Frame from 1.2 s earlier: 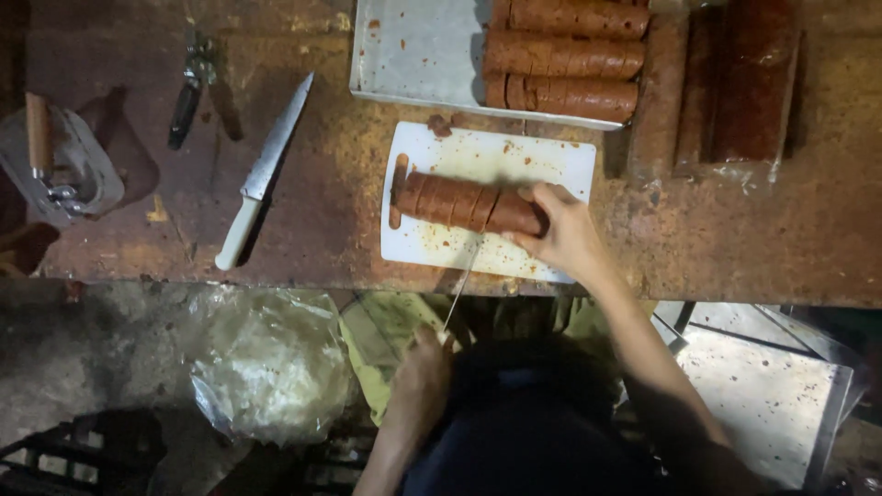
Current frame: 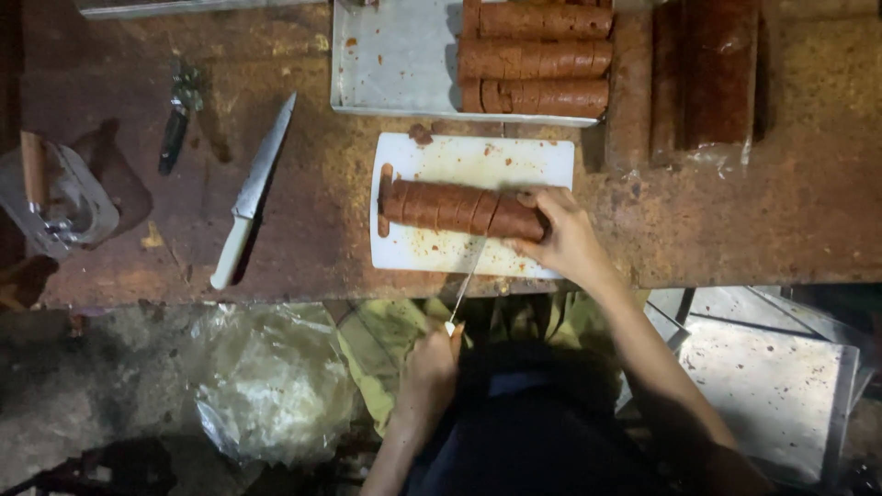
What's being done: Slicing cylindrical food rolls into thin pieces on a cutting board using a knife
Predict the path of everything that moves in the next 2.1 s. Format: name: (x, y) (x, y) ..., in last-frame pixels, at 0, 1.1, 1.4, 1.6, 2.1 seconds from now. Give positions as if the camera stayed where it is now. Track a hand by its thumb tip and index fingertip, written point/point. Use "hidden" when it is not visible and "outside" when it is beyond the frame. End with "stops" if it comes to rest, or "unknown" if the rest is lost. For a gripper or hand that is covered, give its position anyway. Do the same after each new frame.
white-handled slicing knife: (467, 280) (483, 271) (491, 262) (540, 204) (539, 210)
reddish-brown food roll end piece: (531, 222) (538, 220) (537, 224) (542, 223) (554, 238)
left hand: (463, 326)/(445, 341) (477, 315)/(457, 326) (479, 320)/(450, 305) (514, 276)/(491, 277) (507, 274)/(492, 281)
right hand: (512, 241)/(520, 202) (522, 232)/(538, 205) (534, 247)/(539, 212) (538, 244)/(552, 212) (534, 240)/(547, 221)

